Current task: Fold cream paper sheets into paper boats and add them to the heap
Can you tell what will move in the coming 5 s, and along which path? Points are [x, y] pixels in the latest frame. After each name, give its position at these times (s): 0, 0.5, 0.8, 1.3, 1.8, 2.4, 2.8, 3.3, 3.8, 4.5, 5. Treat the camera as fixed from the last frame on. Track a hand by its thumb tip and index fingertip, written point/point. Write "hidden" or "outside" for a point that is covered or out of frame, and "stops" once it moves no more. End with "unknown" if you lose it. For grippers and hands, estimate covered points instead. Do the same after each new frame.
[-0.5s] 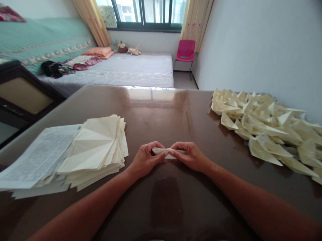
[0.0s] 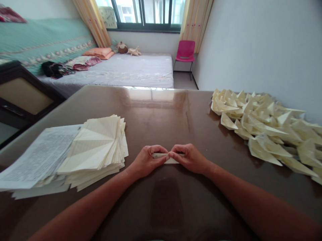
small cream paper boat: [168, 158] [168, 151] [167, 151] [168, 148] [169, 145] [172, 147] [174, 150] [177, 158] [177, 163] [182, 163] [183, 161]
left hand: [169, 156]/[168, 157] [165, 154]/[164, 154] [164, 152]/[163, 153] [166, 150]/[164, 150] [167, 150]/[166, 145] [165, 151]/[166, 144] [168, 156]/[168, 147] [172, 166]/[174, 161] [172, 164]/[175, 162] [173, 167]/[173, 163] [171, 166]/[171, 164]
right hand: [171, 155]/[172, 159] [172, 152]/[172, 153] [172, 151]/[171, 153] [173, 150]/[175, 151] [172, 150]/[173, 147] [182, 150]/[179, 144] [183, 155]/[178, 148] [182, 158]/[181, 158] [179, 164]/[179, 164] [189, 163]/[187, 160] [193, 159]/[194, 159]

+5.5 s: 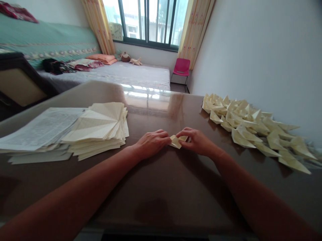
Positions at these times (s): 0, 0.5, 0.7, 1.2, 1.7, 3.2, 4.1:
small cream paper boat: [175, 141] [175, 141] [178, 138] [180, 134] [182, 134] [171, 136] [172, 137]
left hand: [169, 143]/[169, 145] [170, 143]/[170, 144] [166, 135]/[169, 126] [161, 133]/[163, 129] [161, 135]/[165, 132] [170, 138]/[165, 138] [170, 141]/[170, 138]
right hand: [179, 142]/[177, 140] [175, 141]/[176, 142] [180, 139]/[180, 140] [184, 135]/[184, 135] [184, 141]/[182, 128] [173, 140]/[177, 140] [174, 144]/[175, 142]

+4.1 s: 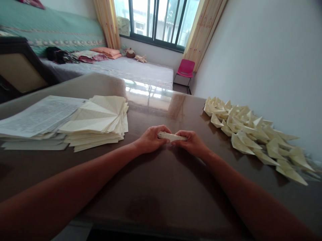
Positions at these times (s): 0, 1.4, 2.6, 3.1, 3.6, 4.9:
small cream paper boat: [171, 137] [169, 137] [174, 137] [251, 119] hidden hidden
left hand: [169, 141]/[170, 137] [164, 139]/[168, 133] [172, 141]/[176, 134] [165, 137]/[167, 132] [165, 138]/[166, 135] [94, 134]/[104, 117]
right hand: [173, 144]/[174, 142] [178, 140]/[175, 139] [174, 137]/[173, 136] [247, 116]/[246, 118] [269, 126]/[272, 129] [178, 138]/[174, 134]

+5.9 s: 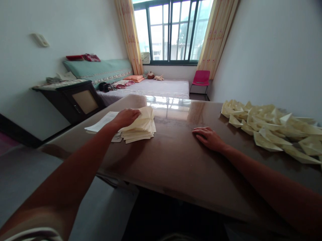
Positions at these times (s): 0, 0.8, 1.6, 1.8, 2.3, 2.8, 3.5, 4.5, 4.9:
creased cream paper sheet: [139, 118] [189, 130] [188, 128] [188, 128] [188, 127] [191, 124] stops
left hand: [143, 115]/[142, 117] [180, 143]/[184, 136] [181, 131]/[183, 130] [181, 132]/[182, 131] [180, 132]/[182, 131] [185, 136]/[190, 133] [187, 144]/[191, 138] [177, 133]/[179, 132] [184, 139]/[185, 139]
right hand: [197, 136]/[193, 133] [198, 138]/[199, 144] [196, 132]/[193, 123] [196, 133]/[192, 131] [196, 131]/[192, 130] [196, 131]/[192, 130] [196, 129]/[194, 129] [196, 135]/[198, 137] [191, 140]/[188, 140]

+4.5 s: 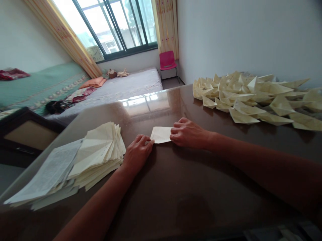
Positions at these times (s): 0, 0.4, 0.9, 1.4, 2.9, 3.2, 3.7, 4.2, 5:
creased cream paper sheet: [163, 135] [162, 138] [166, 144] [165, 139] stops
left hand: [152, 146]/[154, 142] [162, 152]/[163, 149] [160, 154]/[165, 152] [156, 155]/[161, 153] [166, 163]/[166, 146] [166, 163]/[167, 146] [166, 162]/[167, 146] [161, 158]/[162, 146] [160, 158]/[161, 144]
right hand: [174, 141]/[177, 141] [169, 152]/[166, 151] [179, 147]/[176, 148] [171, 133]/[178, 137] [172, 135]/[176, 134] [171, 133]/[167, 126] [169, 167]/[169, 144] [170, 159]/[178, 148] [169, 157]/[165, 134]

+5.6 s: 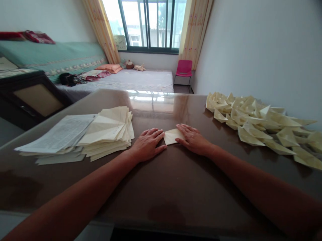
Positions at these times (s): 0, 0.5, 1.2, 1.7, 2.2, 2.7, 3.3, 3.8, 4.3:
creased cream paper sheet: [174, 137] [175, 140] [182, 138] [175, 142] [171, 139] [170, 137] stops
left hand: [166, 147]/[166, 133] [164, 142]/[166, 128] [166, 143]/[170, 140] [168, 147]/[171, 146] [168, 149]/[169, 148] [160, 149]/[168, 149] [163, 149]/[170, 147] [165, 151]/[171, 148] [168, 150]/[174, 147]
right hand: [177, 139]/[176, 127] [180, 134]/[176, 133] [183, 125]/[183, 125] [181, 127]/[179, 122] [180, 151]/[175, 150] [177, 141]/[183, 145] [177, 140]/[182, 143] [177, 140]/[182, 143] [176, 139]/[180, 138]

